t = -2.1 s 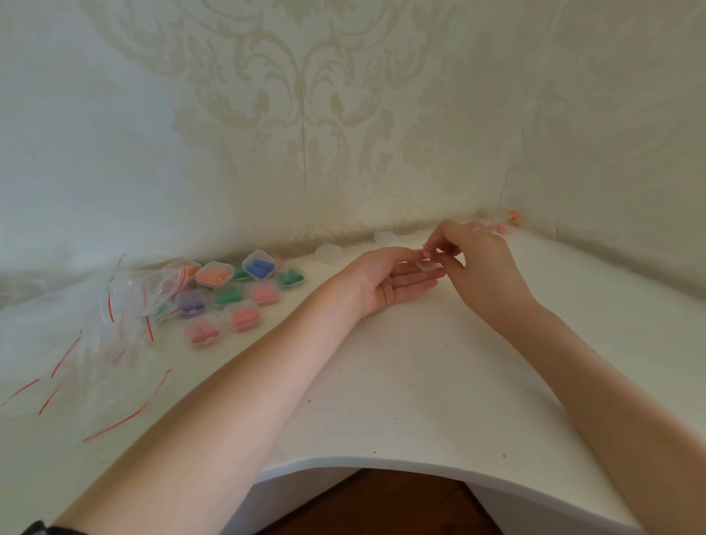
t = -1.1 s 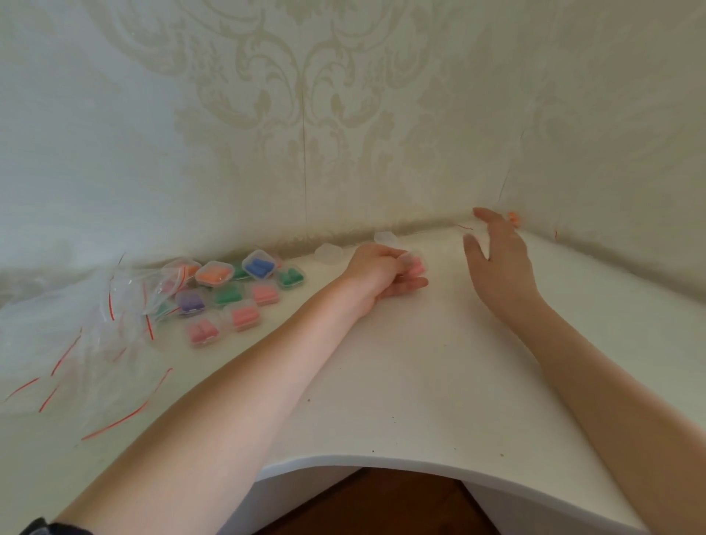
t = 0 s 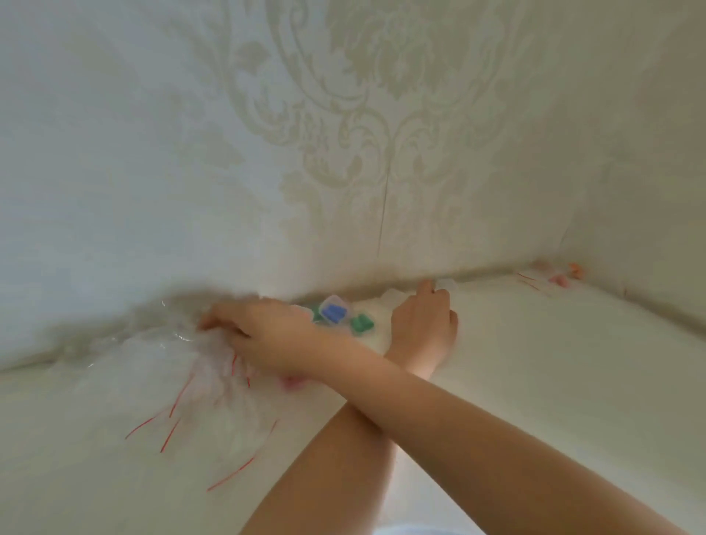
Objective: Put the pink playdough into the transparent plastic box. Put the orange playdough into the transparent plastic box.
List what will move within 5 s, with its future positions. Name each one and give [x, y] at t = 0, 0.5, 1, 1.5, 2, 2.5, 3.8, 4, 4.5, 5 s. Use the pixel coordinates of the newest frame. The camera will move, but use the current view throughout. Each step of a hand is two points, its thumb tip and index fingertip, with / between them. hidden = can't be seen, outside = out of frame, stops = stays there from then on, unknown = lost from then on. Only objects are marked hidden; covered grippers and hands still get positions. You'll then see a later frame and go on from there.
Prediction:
empty clear zip bag: [190, 329] [214, 319] stops
transparent plastic box for pale orange playdough: [393, 297] [419, 298] [448, 299] [482, 301] [510, 350] [509, 334] [463, 348] stops
clear zip bag for pale orange playdough: [538, 270] [538, 270] [538, 270] [538, 270] [541, 273] [544, 276] [497, 294] [508, 299] [522, 304] [512, 306]
pale orange playdough pieces: [541, 265] [541, 265] [541, 265] [541, 265] [538, 271] [536, 277] [502, 311] [500, 312] hidden hidden
clear zip bag with pink playdough: [560, 281] [560, 281] [560, 281] [560, 281] [552, 287] [544, 294] [524, 346] stops
right hand: [228, 325]/[205, 321] [461, 249]/[442, 228] [457, 306]/[468, 288] [476, 304]/[475, 285] [517, 277]/[528, 243] [546, 259]/[559, 245] [510, 296]/[512, 290] [522, 298]/[522, 308] [513, 291]/[538, 323] [516, 284]/[511, 318]

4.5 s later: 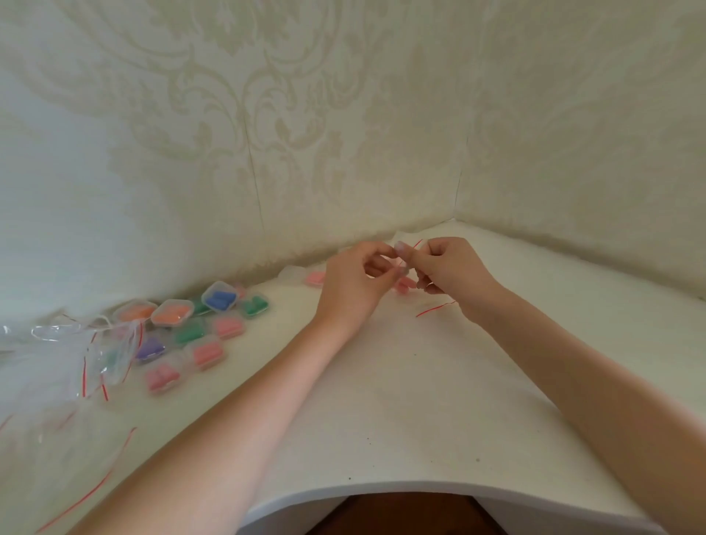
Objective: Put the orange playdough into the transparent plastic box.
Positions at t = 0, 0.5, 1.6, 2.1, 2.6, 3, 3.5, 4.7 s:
clear zip bag for pale orange playdough: [404, 252] [394, 255] [382, 244] [380, 234] [380, 248] [372, 246] [336, 243] [18, 363]
pale orange playdough pieces: hidden hidden hidden [386, 242] [377, 253] [382, 250] [390, 246] hidden
left hand: [402, 268]/[399, 261] [388, 250]/[393, 271] [372, 236]/[368, 254] [348, 231]/[354, 241] [368, 246]/[360, 249] [357, 244]/[356, 246] [309, 245]/[313, 247] outside
right hand: [394, 241]/[420, 267] [395, 233]/[397, 267] [398, 261]/[378, 255] [395, 247]/[388, 200] [374, 254]/[361, 242] [382, 247]/[369, 252] [393, 244]/[392, 258] [308, 259]/[287, 270]

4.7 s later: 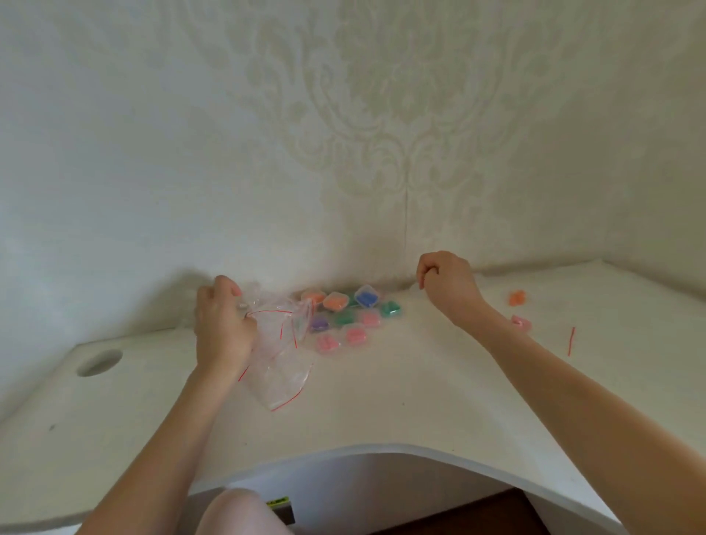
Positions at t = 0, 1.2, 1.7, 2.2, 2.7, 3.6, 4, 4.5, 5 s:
transparent plastic box for pale orange playdough: hidden hidden [487, 311] [504, 318] [512, 320] [506, 309] [529, 328] [506, 312] [510, 315]
left hand: [233, 321]/[237, 296] [333, 261]/[343, 244] [502, 321]/[492, 291] [519, 332]/[506, 304] [532, 343]/[508, 316] [505, 290]/[515, 310] [531, 318]/[539, 329] [501, 297]/[511, 311] [511, 308]/[521, 310]
right hand: [439, 279]/[421, 285] [503, 286]/[488, 276] [549, 297]/[543, 320] [500, 303]/[510, 326] [516, 302]/[529, 342] [505, 299]/[507, 308] [540, 291]/[525, 305] [526, 295]/[524, 291] [514, 305]/[513, 301]

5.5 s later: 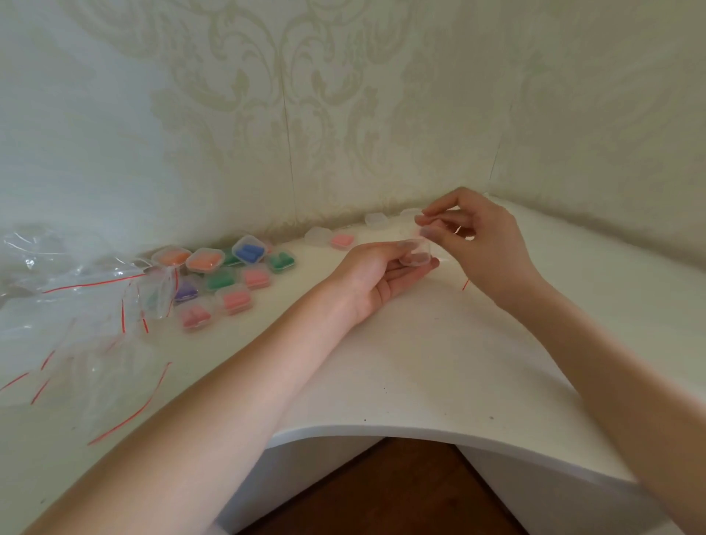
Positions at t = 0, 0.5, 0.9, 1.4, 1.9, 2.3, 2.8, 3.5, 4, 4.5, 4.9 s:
transparent plastic box for pale orange playdough: [415, 255] [414, 256] [408, 256] [412, 252] [408, 251] [404, 255] [386, 257] [324, 249] [282, 243] stops
pale orange playdough pieces: [415, 247] [413, 252] [407, 253] [412, 251] [408, 251] [404, 255] hidden hidden [282, 243] stops
clear zip bag with bright orange playdough: [419, 234] [419, 234] [419, 234] [419, 234] [419, 234] [419, 234] [419, 234] [419, 234] [419, 234] [423, 240] [436, 246]
left hand: [416, 251]/[425, 250] [411, 253]/[424, 252] [403, 254]/[412, 253] [404, 245]/[418, 255] [405, 252]/[415, 253] [400, 227]/[413, 252] [362, 249]/[378, 245] [290, 230]/[290, 215] [335, 246]/[332, 222] [360, 252]/[368, 235] [408, 258]/[408, 230]
right hand: [424, 228]/[426, 220] [423, 244]/[407, 240] [427, 253]/[407, 248] [417, 233]/[413, 206] [415, 244]/[409, 243] [398, 253]/[394, 237] [400, 270]/[379, 261] [293, 234]/[284, 243] [440, 211]/[426, 202] [470, 245]/[459, 246] [493, 250]/[469, 233]

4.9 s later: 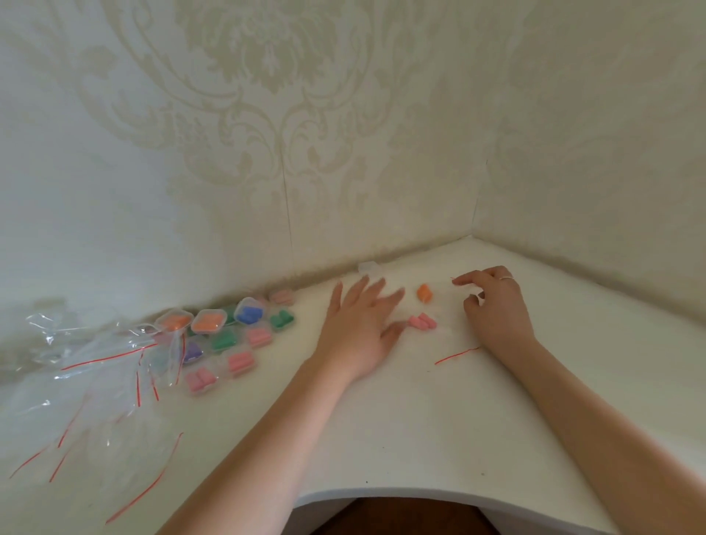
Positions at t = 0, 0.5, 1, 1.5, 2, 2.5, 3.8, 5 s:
clear zip bag with bright orange playdough: [425, 293] [427, 290] [437, 302] [417, 306] [409, 299] [404, 311] [402, 315] [411, 305]
left hand: [400, 311]/[398, 283] [351, 304]/[334, 269] [363, 295]/[345, 285] [400, 307]/[400, 293] [412, 288]/[415, 276] [406, 284]/[413, 299] [400, 285]/[399, 291] [414, 282]/[420, 299]
right hand: [477, 299]/[454, 283] [469, 278]/[463, 274] [472, 260]/[477, 265] [442, 267]/[434, 260] [417, 280]/[411, 276] [408, 294]/[418, 298] [407, 294]/[409, 278] [417, 281]/[429, 263]

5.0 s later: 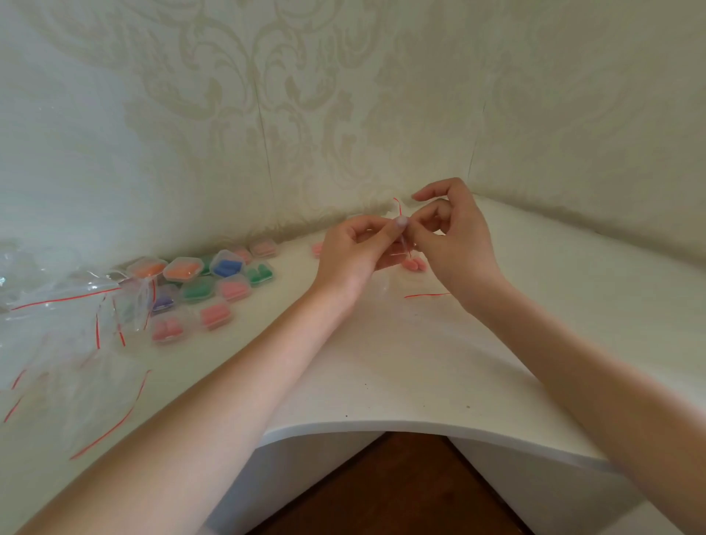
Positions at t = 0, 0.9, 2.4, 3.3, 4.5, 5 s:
clear zip bag with bright orange playdough: [397, 243] [392, 233] [406, 228] [397, 230] [396, 239] [391, 231]
left hand: [402, 220]/[407, 236] [383, 224]/[385, 251] [411, 229]/[398, 243] [379, 217]/[371, 228] [375, 226]/[380, 239] [352, 232]/[364, 235]
right hand: [405, 219]/[417, 198] [397, 218]/[404, 245] [408, 243]/[396, 243] [393, 231]/[374, 218] [388, 245]/[378, 214] [389, 237]/[387, 235]

